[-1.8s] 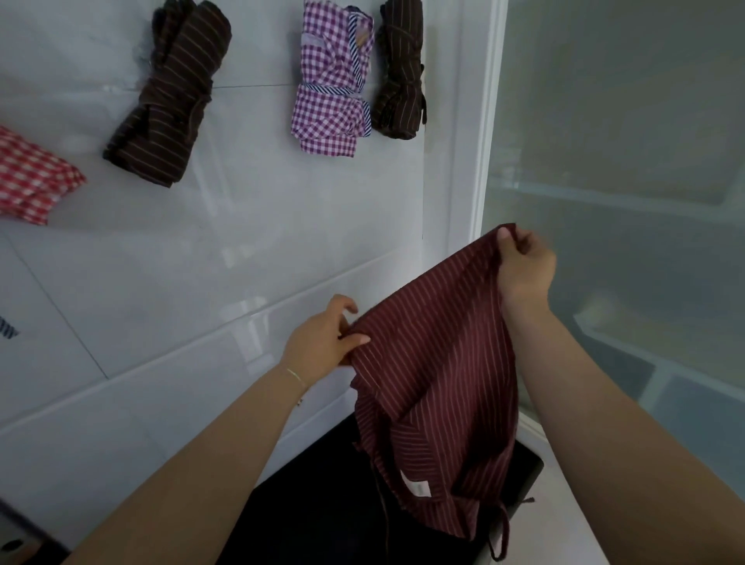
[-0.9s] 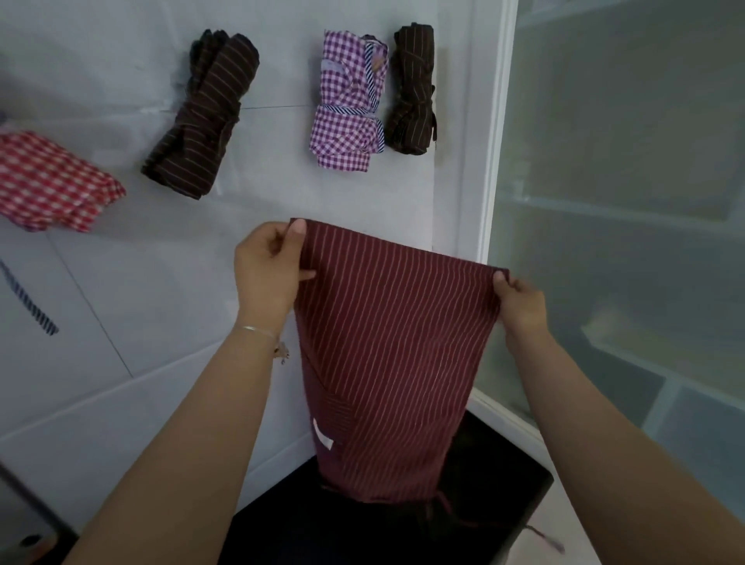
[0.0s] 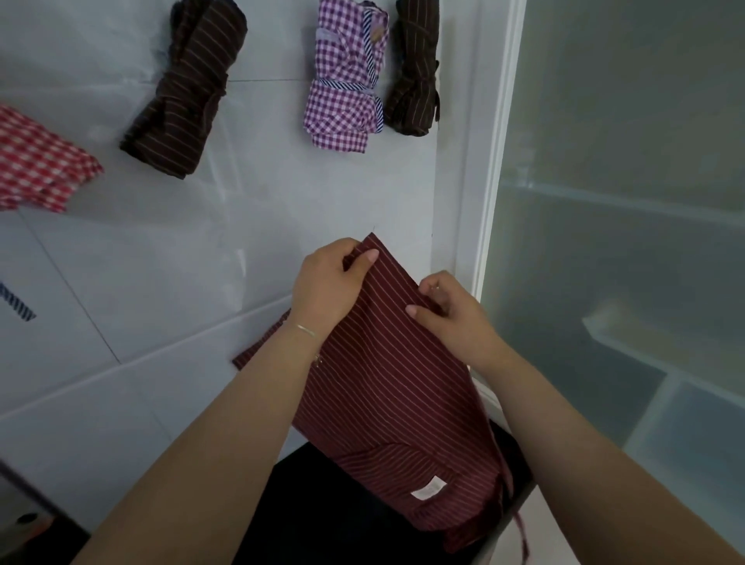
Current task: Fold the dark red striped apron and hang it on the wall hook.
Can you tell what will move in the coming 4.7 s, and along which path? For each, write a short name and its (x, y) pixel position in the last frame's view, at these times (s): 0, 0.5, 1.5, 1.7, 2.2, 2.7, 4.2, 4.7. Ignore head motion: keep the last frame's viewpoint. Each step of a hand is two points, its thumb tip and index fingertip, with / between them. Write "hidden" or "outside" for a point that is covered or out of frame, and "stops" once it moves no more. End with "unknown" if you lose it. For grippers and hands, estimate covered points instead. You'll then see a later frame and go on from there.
dark red striped apron: (390, 396) (339, 394) outside outside outside outside (358, 547) (355, 553)
left hand: (371, 246)/(368, 265) (285, 252)/(286, 258) (283, 527)/(269, 543) outside (182, 562)/(163, 555) outside/(342, 510) (382, 529)/(335, 469) (419, 542)/(377, 475)
right hand: (405, 308)/(414, 302) (431, 367)/(440, 387) (493, 424)/(513, 417) (432, 442)/(443, 436) (342, 463)/(347, 463) (361, 501)/(373, 500) (486, 393)/(498, 382) (472, 459)/(486, 481)

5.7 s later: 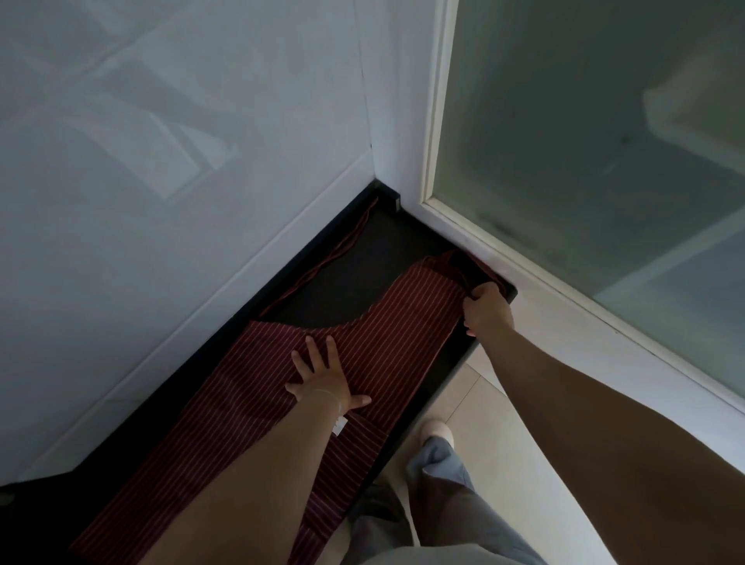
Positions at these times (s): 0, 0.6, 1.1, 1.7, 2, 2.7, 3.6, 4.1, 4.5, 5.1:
dark red striped apron: (309, 402) (311, 398) (313, 397) (293, 398) (291, 404) (276, 428) (288, 441) (288, 440) (293, 436) (300, 408)
left hand: (373, 403)/(324, 338) (372, 402)/(325, 338) (373, 401)/(324, 337) (368, 403)/(326, 336) (370, 400)/(324, 335) (361, 479)/(359, 441) (221, 433)/(226, 433) (267, 439)/(252, 398) (337, 436)/(320, 384) (344, 441)/(323, 367)
right hand: (464, 301)/(473, 296) (454, 288)/(452, 290) (457, 248)/(445, 270) (410, 226)/(398, 246) (436, 190)/(427, 202) (389, 424)/(351, 393) (337, 349)/(345, 330) (323, 348)/(339, 342) (343, 385)/(346, 356) (384, 301)/(394, 294)

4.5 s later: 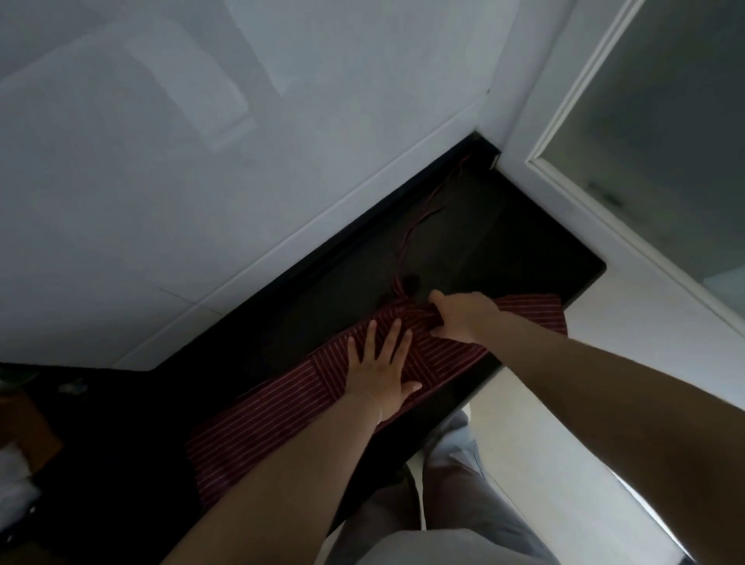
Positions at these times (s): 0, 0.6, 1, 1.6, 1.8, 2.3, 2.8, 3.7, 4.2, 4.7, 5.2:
dark red striped apron: (372, 373) (390, 346) (401, 343) (416, 337) (413, 346) (445, 352) (661, 48) (413, 326) (418, 324) (421, 320) (429, 312)
left hand: (419, 379)/(406, 327) (425, 385)/(410, 311) (424, 386)/(427, 309) (427, 325)/(390, 280) (425, 333)/(390, 304) (460, 272)/(452, 283) outside (306, 334)/(305, 323) (365, 346)/(350, 321) (371, 343)/(359, 333) (395, 316)/(378, 311)
right hand: (429, 331)/(431, 305) (499, 251)/(505, 247) (468, 295)/(471, 303) (473, 332)/(473, 344) (454, 349)/(462, 357) (517, 296)/(510, 287) outside (403, 418)/(412, 444) (388, 395)/(399, 408) (393, 386)/(405, 385) (449, 319)/(453, 326)

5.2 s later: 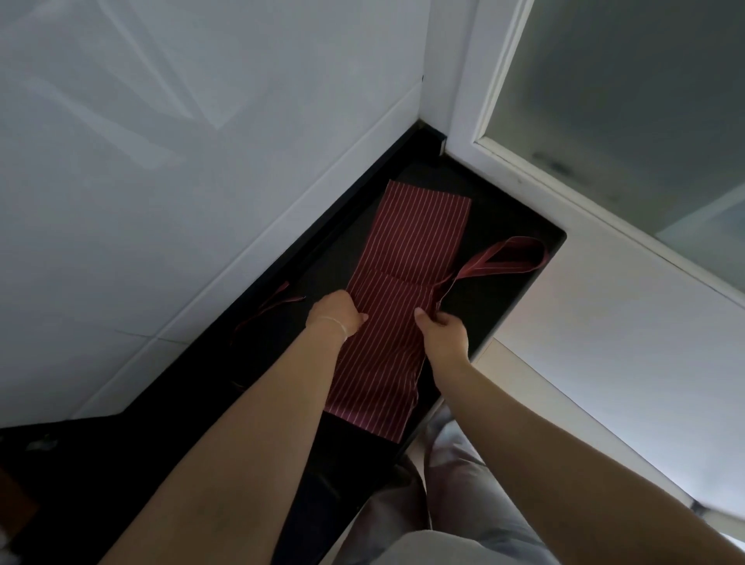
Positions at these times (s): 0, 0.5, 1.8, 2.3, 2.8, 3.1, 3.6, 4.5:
dark red striped apron: (396, 305) (401, 299) (397, 299) (404, 304) (376, 350) (377, 362) (382, 368) (400, 335)
left hand: (363, 315)/(346, 313) (367, 302)/(355, 285) (387, 381)/(387, 337) (379, 397)/(394, 349) (286, 329)/(320, 346) (323, 364)/(322, 355) (344, 387)/(341, 360) (373, 373)/(378, 340)
right hand: (416, 310)/(423, 316) (418, 294)/(423, 298) (415, 323)/(410, 306) (445, 219)/(448, 220) (400, 399)/(372, 371) (396, 418)/(369, 393) (376, 450)/(365, 410) (389, 381)/(393, 338)

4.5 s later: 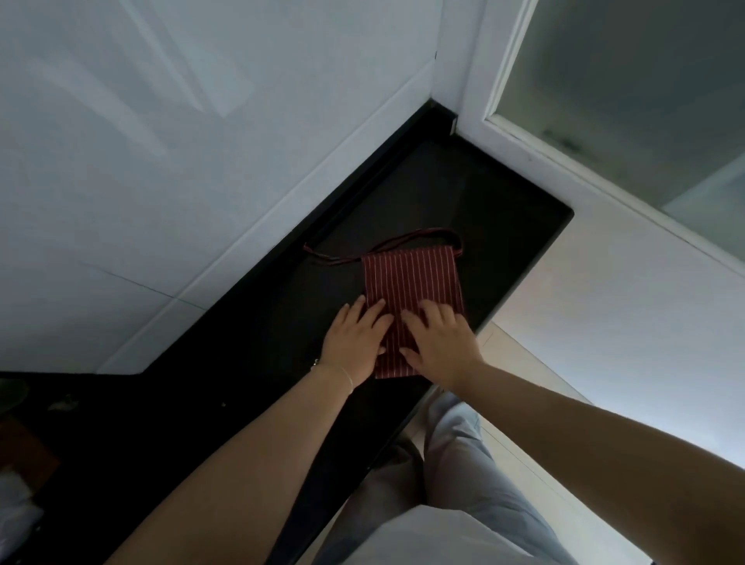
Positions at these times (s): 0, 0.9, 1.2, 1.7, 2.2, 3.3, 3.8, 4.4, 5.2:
dark red striped apron: (411, 305) (410, 295) (412, 292) (411, 292) (414, 278) (429, 299) (426, 296) (409, 223) (426, 69)
left hand: (384, 341)/(389, 310) (376, 321)/(385, 317) (372, 300)/(374, 299) (411, 339)/(419, 305) (399, 284)/(392, 281) (444, 313)/(415, 275) (421, 295)/(406, 284) (392, 215)/(403, 194) (386, 58)/(400, 81)
right hand: (400, 347)/(404, 308) (432, 319)/(437, 324) (429, 296)/(442, 313) (439, 304)/(443, 286) (441, 282)/(441, 277) (439, 276)/(442, 275) (451, 275)/(451, 275) (492, 189)/(489, 211) (417, 128)/(424, 178)

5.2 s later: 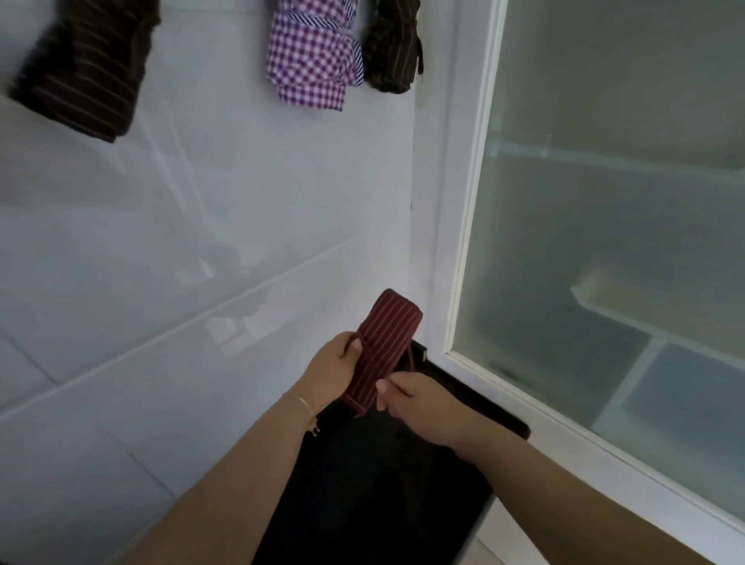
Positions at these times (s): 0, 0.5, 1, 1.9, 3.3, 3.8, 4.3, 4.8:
dark red striped apron: (382, 347) (420, 412) (402, 368) (393, 403) (357, 409) (356, 420) (352, 423) (352, 430)
left hand: (362, 339)/(370, 348) (411, 371)/(409, 381) (382, 336)/(397, 364) (387, 347)/(376, 372) (326, 381)/(338, 372) (343, 359)/(357, 378) (355, 357)/(358, 380) (366, 372)/(377, 391)
right hand: (375, 379)/(381, 407) (395, 326)/(424, 346) (410, 332)/(395, 323) (369, 307)/(384, 335) (366, 384)/(359, 385) (370, 362)/(351, 355) (351, 357)/(331, 342) (347, 358)/(335, 361)

